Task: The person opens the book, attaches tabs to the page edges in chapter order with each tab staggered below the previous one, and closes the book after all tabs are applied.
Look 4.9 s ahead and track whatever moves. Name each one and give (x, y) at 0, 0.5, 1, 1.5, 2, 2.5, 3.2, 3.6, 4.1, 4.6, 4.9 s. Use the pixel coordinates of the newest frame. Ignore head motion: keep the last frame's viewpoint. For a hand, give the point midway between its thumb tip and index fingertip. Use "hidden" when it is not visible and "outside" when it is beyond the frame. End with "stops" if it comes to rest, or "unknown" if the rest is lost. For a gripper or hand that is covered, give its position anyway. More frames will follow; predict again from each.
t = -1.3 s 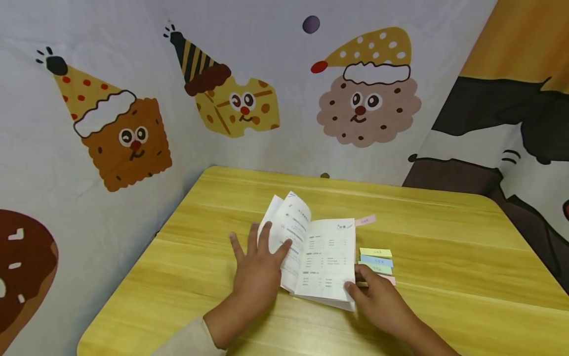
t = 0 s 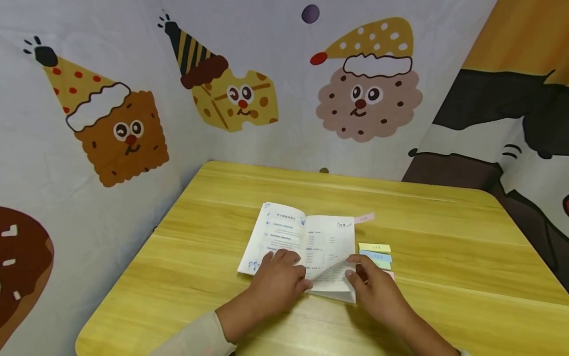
left hand: (307, 284) (312, 261) (316, 269) (315, 269) (316, 270) (314, 266) (316, 265) (321, 272) (311, 259) (297, 246) (297, 259)
right hand: (347, 268) (348, 266) (343, 277) (348, 266) (346, 273) (346, 277) (348, 264) (347, 279) (349, 286) (347, 274) (344, 278)

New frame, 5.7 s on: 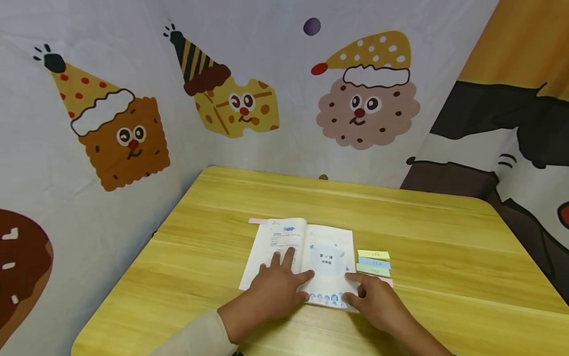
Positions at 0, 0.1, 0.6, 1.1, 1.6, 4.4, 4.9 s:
yellow sticky tab: (373, 254) (373, 254) (373, 254) (371, 253) (372, 253) (359, 239) (359, 239)
right hand: (346, 287) (346, 287) (374, 253) (371, 255) (370, 253) (353, 240) (353, 240)

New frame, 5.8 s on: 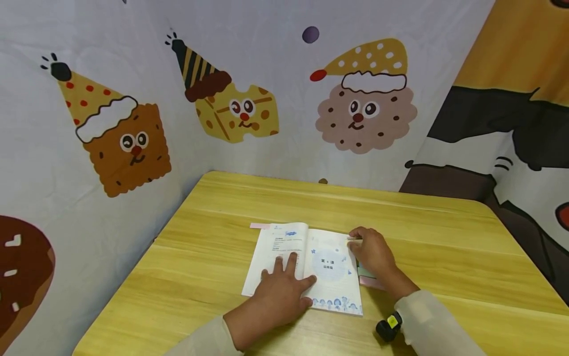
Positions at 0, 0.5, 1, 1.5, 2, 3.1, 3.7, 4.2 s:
left hand: (317, 292) (317, 291) (318, 295) (318, 295) (318, 293) (305, 250) (314, 295) (318, 296)
right hand: (352, 241) (348, 251) (356, 265) (371, 303) unknown

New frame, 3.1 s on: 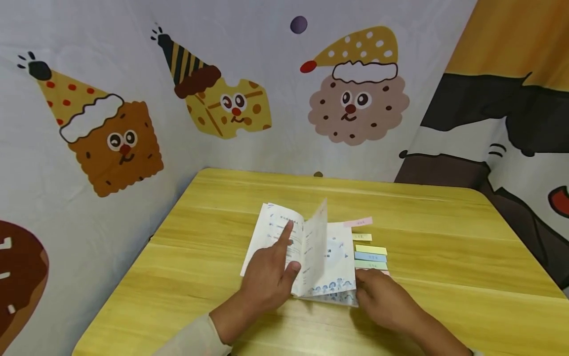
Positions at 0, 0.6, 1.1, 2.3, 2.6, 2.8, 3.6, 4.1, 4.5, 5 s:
left hand: (298, 245) (309, 289) (313, 290) (310, 288) (311, 286) (310, 284) (313, 290) (311, 285) stops
right hand: (352, 281) (349, 279) (342, 266) (333, 286) (347, 278) (351, 294) (345, 288) (347, 281) (345, 281) (346, 300)

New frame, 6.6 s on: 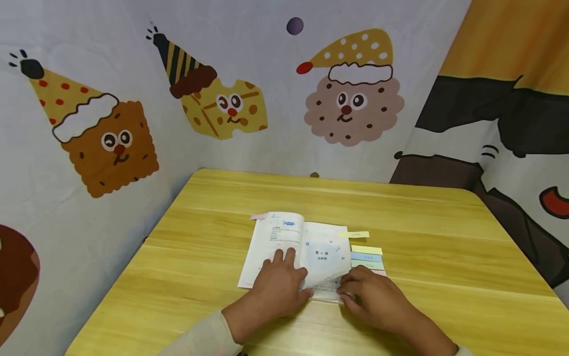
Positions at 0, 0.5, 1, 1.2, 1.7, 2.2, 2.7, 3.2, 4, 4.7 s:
yellow sticky tab: (355, 234) (355, 234) (355, 234) (355, 234) (355, 234) (355, 234) (355, 234) (355, 234) (283, 194) (253, 226)
left hand: (309, 287) (308, 285) (309, 288) (307, 285) (309, 290) (308, 287) (308, 290) (307, 287) (293, 245) (298, 263)
right hand: (343, 301) (345, 286) (344, 283) (342, 299) (345, 285) (342, 301) (346, 295) (340, 288) (322, 277) (324, 278)

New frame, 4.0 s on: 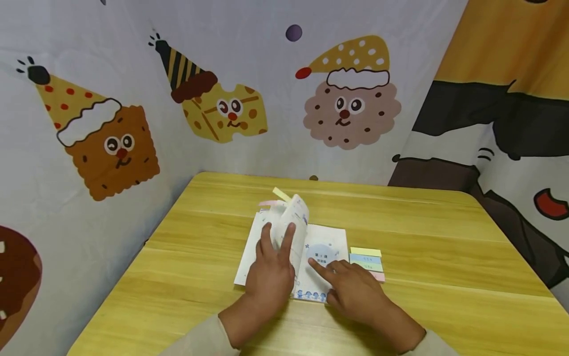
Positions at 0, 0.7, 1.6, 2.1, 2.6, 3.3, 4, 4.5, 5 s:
yellow sticky tab: (283, 196) (253, 228) stops
left hand: (292, 246) (298, 264) (309, 283) stops
right hand: (322, 278) (324, 279) (375, 259) (375, 259) (367, 260) stops

